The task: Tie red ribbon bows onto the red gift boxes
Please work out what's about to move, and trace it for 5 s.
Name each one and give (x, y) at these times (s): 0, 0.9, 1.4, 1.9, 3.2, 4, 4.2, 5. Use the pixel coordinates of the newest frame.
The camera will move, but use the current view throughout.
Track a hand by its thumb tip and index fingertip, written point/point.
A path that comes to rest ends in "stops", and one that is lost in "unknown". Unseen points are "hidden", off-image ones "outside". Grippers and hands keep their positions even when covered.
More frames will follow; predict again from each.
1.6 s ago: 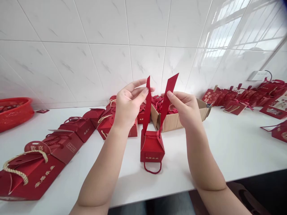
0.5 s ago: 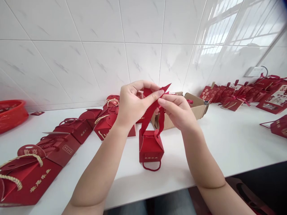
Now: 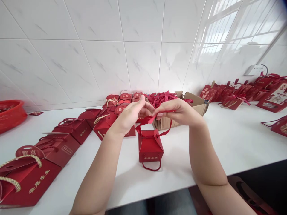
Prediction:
red satin ribbon: (152, 119) (152, 117) (151, 117) (152, 137) (159, 144) (153, 133) (153, 132) (151, 133)
left hand: (149, 95)/(155, 110) (150, 118)/(150, 105) (133, 113)/(130, 102) (98, 135)/(101, 126) (152, 144)/(150, 142) (151, 137)/(149, 142) (154, 131)/(147, 134) (147, 129)/(146, 130)
right hand: (158, 114)/(152, 118) (158, 115)/(155, 121) (171, 113)/(166, 117) (189, 138)/(190, 146) (168, 142)/(168, 145) (155, 132)/(151, 132) (153, 133)/(151, 131) (152, 136)/(152, 138)

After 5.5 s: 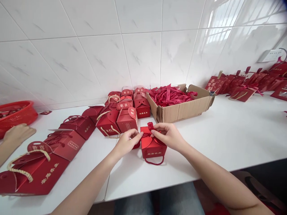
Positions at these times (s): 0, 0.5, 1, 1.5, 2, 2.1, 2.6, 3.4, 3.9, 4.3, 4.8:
red satin ribbon: (149, 130) (150, 131) (155, 130) (158, 125) (153, 128) (152, 128) (152, 129) (150, 130) (147, 130) (148, 130) (149, 132)
left hand: (143, 132)/(140, 138) (145, 133)/(135, 145) (160, 121)/(155, 132) (154, 127)/(153, 122) (150, 133)/(146, 134) (150, 134)/(146, 134) (149, 134)/(147, 131) (145, 132)/(148, 132) (142, 130)/(141, 129) (147, 133)/(147, 135) (146, 134)/(148, 134)
right hand: (151, 131)/(150, 133) (154, 132)/(152, 134) (157, 137)/(155, 142) (153, 132)/(161, 141) (153, 132)/(157, 132) (152, 133)/(154, 132) (151, 134)/(150, 134) (152, 133)/(153, 135) (149, 131)/(151, 137) (150, 134)/(148, 135) (159, 135)/(153, 134)

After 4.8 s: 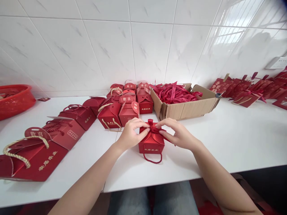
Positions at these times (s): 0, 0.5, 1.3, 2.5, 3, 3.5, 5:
small red gift box with red cord handle: (152, 141) (155, 145) (155, 145) (153, 145) (153, 145) (153, 146) (153, 149)
red satin ribbon: (152, 128) (159, 137) (155, 137) (155, 135) (155, 135) (154, 136) (151, 142)
left hand: (149, 129)/(150, 129) (156, 132)/(159, 133) (151, 130)/(152, 130) (150, 127)/(149, 137) (148, 127)/(147, 136) (149, 137)/(146, 136) (156, 132)/(149, 137)
right hand: (162, 132)/(157, 130) (160, 130)/(160, 130) (168, 136)/(154, 137) (161, 131)/(168, 133) (164, 131)/(159, 129) (166, 131)/(156, 136) (169, 140)/(150, 144)

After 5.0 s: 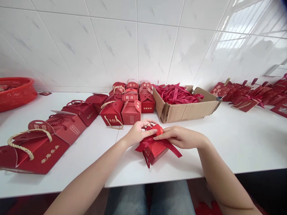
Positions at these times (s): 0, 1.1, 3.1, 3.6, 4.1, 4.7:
red gift box with gold rope handles: (35, 153) (35, 153) (35, 153) (43, 169) (151, 131) (154, 128)
left hand: (158, 130)/(151, 135) (149, 126)/(145, 117) unknown
right hand: (171, 139)/(152, 141) (175, 144)/(165, 122) unknown

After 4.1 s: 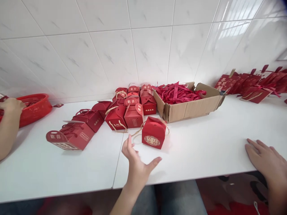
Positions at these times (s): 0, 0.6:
left hand: (156, 155)/(129, 135) (160, 135)/(165, 124)

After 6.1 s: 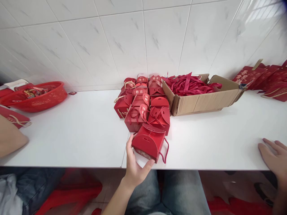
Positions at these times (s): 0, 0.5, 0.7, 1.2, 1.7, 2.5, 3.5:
red gift box with slotted flaps and white interior: (149, 142) (155, 146) (157, 148) (163, 153) (162, 150) (163, 159) (164, 170)
left hand: (152, 158)/(132, 135) (146, 160)/(145, 155) (152, 164)/(154, 165) (155, 170)/(161, 174) (165, 168)/(163, 166) (163, 193)/(146, 148) (167, 212)/(143, 170)

